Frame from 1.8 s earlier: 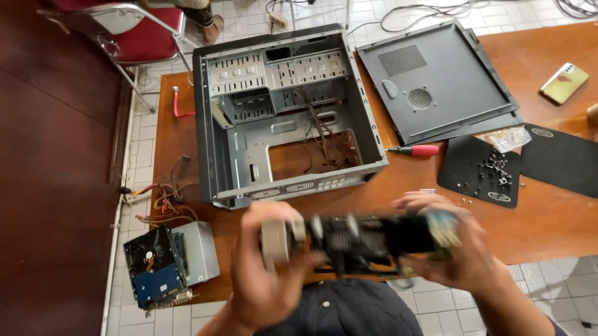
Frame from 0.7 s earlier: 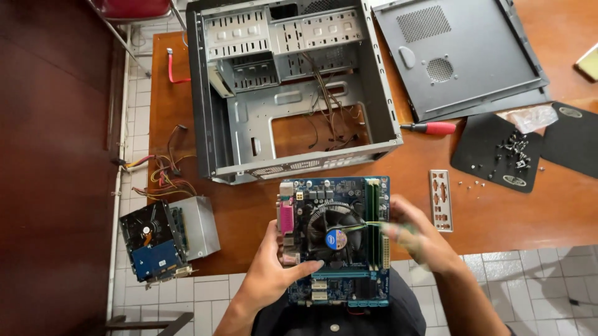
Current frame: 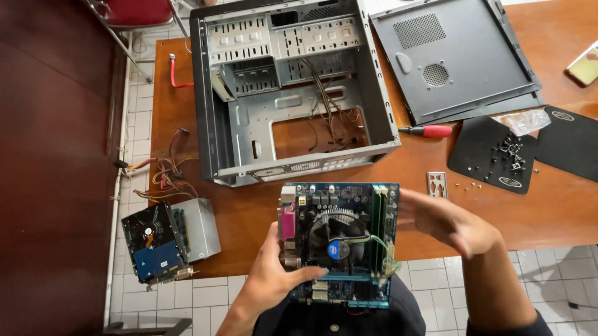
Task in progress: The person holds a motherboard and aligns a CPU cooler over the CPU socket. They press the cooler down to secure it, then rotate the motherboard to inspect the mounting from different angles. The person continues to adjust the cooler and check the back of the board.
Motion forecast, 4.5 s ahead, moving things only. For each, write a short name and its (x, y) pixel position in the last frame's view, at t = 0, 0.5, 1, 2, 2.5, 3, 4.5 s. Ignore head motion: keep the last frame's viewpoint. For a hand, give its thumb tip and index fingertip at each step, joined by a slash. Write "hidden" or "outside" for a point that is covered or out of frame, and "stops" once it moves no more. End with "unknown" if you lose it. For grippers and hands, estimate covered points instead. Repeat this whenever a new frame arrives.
blue motherboard with CPU cooler: (337, 245) (342, 248) (356, 263) (354, 247) (359, 236) (346, 244) (335, 244)
left hand: (326, 268)/(299, 225) (333, 269)/(300, 237) (294, 303)/(279, 285) outside/(308, 323) (302, 323)/(306, 298) (282, 314)/(271, 298) (333, 321)/(331, 298)
right hand: (436, 245)/(386, 194) (364, 220)/(386, 193) (498, 306)/(456, 276) (490, 291)/(478, 257) (526, 255)/(533, 246) (467, 301)/(466, 272) (441, 255)/(438, 230)

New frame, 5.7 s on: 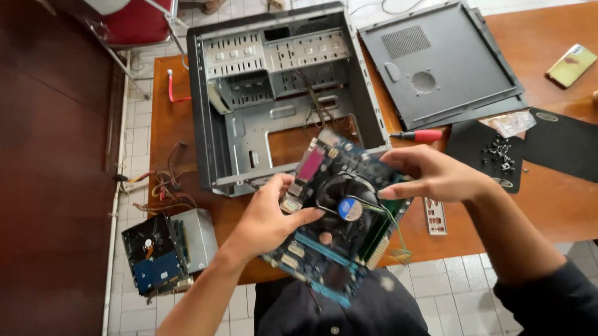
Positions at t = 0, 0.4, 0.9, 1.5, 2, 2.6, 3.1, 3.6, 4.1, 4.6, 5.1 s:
blue motherboard with CPU cooler: (336, 217) (342, 249) (345, 250) (336, 251) (340, 252) (342, 254) (344, 256) (347, 256) (330, 248) (320, 235) (313, 226)
left hand: (323, 213)/(301, 187) (322, 246)/(312, 225) (324, 253)/(312, 237) (319, 253)/(306, 241) (328, 257)/(311, 241) (330, 259)/(314, 244) (331, 260)/(314, 243) (332, 260)/(316, 245) (312, 253)/(298, 240) (301, 243)/(288, 229) (297, 240)/(283, 228)
right hand: (378, 198)/(374, 186) (372, 210)/(361, 200) (361, 206)/(366, 193) (376, 210)/(369, 199) (324, 206)/(334, 197) (320, 219)/(330, 206) (336, 209)/(340, 213) (335, 206)/(343, 215) (389, 171)/(390, 183) (378, 211)/(374, 219) (383, 224)/(387, 215)

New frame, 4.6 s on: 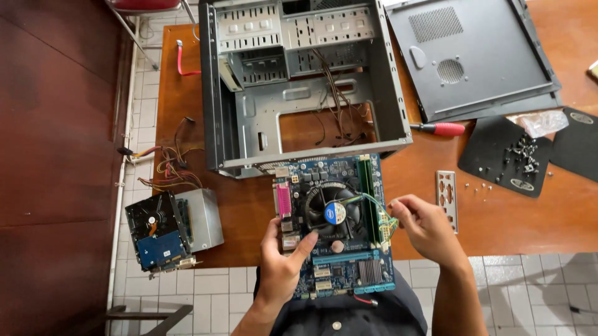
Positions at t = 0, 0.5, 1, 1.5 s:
blue motherboard with CPU cooler: (334, 227) (327, 217) stops
right hand: (395, 206)/(390, 212) (403, 222)/(408, 212) (368, 237)/(367, 211) (366, 231)/(364, 211)

